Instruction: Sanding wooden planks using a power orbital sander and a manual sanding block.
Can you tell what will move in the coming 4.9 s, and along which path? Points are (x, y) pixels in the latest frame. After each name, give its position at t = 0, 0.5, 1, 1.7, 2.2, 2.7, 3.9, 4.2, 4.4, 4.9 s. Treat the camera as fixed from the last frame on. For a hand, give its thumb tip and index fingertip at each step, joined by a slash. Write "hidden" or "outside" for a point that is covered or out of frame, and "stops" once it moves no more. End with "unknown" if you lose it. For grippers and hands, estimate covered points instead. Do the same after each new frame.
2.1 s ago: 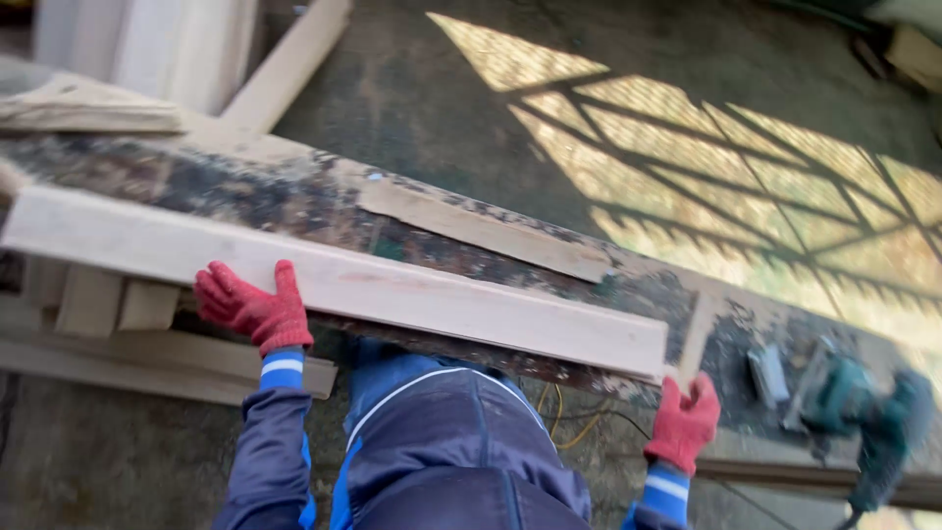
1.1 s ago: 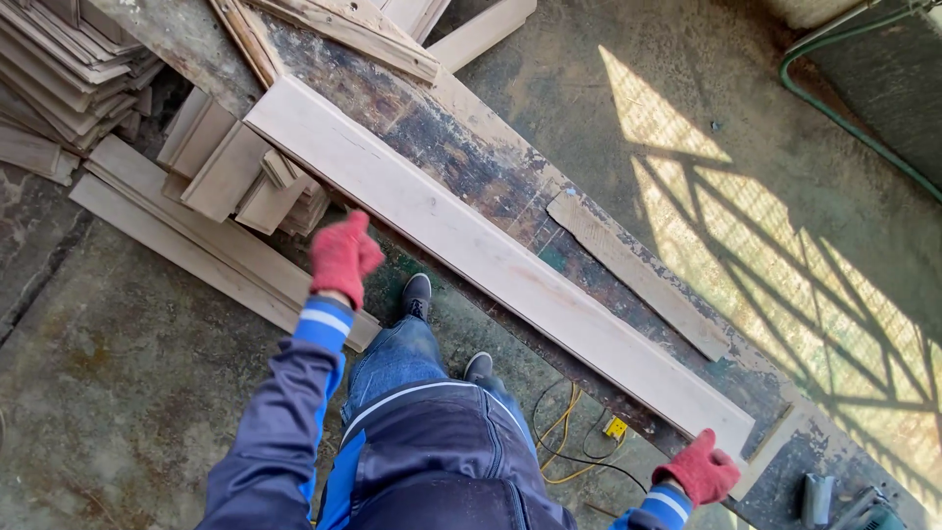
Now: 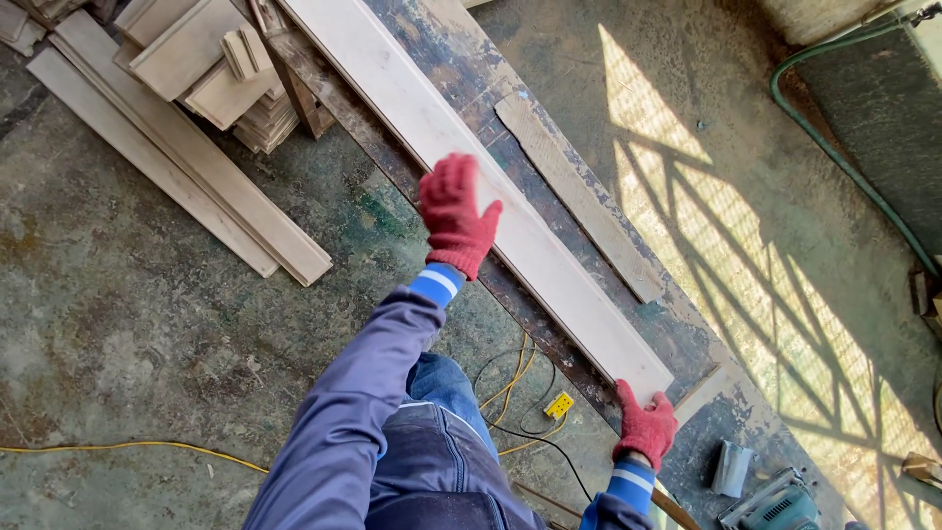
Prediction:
long pale sanded wooden plank: (468, 191) (488, 193) (456, 209) (339, 219) (237, 261) (148, 168) (226, 154) stops
left hand: (499, 201)/(470, 158) (530, 250)/(525, 200) (500, 253)/(491, 203) (390, 301)/(387, 283) (256, 282)/(261, 290) (196, 228)/(179, 222) (119, 283)/(121, 283) (119, 279)/(122, 277) (135, 288)/(135, 283) (187, 292)/(184, 299)
right hand: (620, 381)/(657, 396) (643, 395)/(646, 394) (610, 424)/(605, 417) (538, 444)/(541, 425) (379, 413)/(395, 394) (227, 286)/(250, 278) (259, 287)/(291, 284) (285, 334)/(312, 332) (290, 352)/(313, 349) (325, 408)/(343, 403)

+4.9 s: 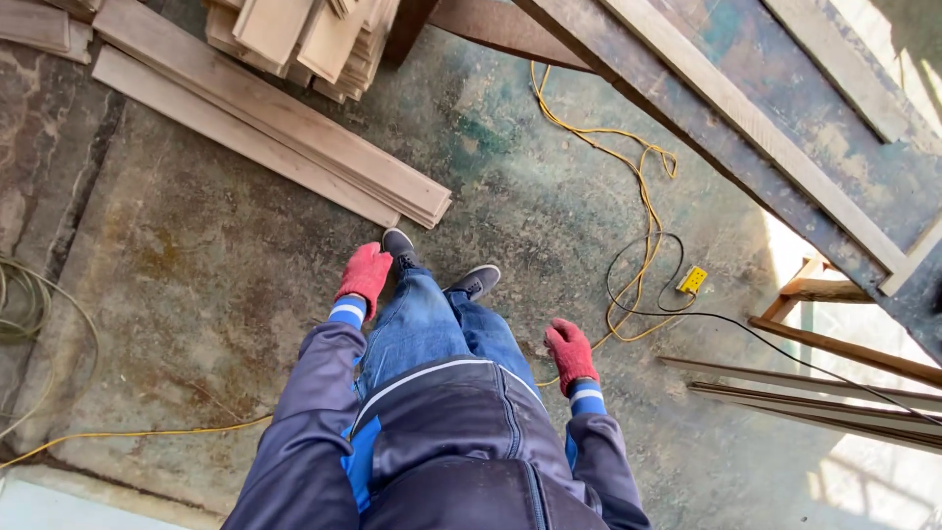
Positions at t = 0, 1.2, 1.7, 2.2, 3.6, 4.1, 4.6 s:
long beige wooden plank: hidden hidden hidden outside hidden (787, 244) (820, 102)
left hand: (385, 257)/(380, 264) (638, 197)/(634, 182) (925, 279)/(922, 270) (912, 285)/(901, 269) (656, 378)/(652, 366) (777, 264)/(756, 247) (789, 92)/(755, 111)
right hand: (545, 329)/(552, 322) (690, 351)/(686, 350) outside outside unknown

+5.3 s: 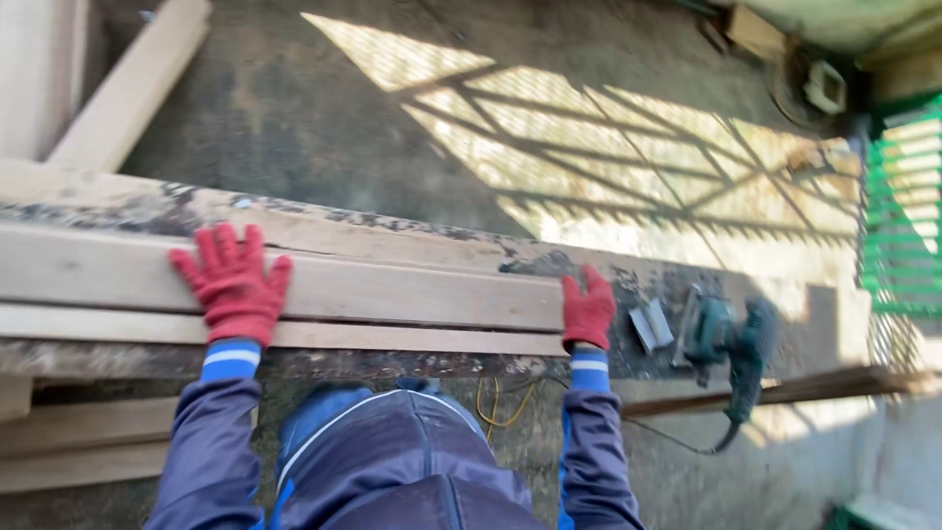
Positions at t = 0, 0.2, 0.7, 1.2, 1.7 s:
long beige wooden plank: (243, 280) (285, 281) (294, 272) (267, 275) (278, 279)
left hand: (288, 265)/(250, 228) (288, 264)/(251, 230) (296, 258)/(259, 222) (308, 258)/(278, 220) (314, 266)/(281, 225)
right hand: (560, 279)/(579, 270) (490, 271)/(513, 246) (473, 281)/(498, 252) (491, 271)/(513, 249) (494, 280)/(518, 254)

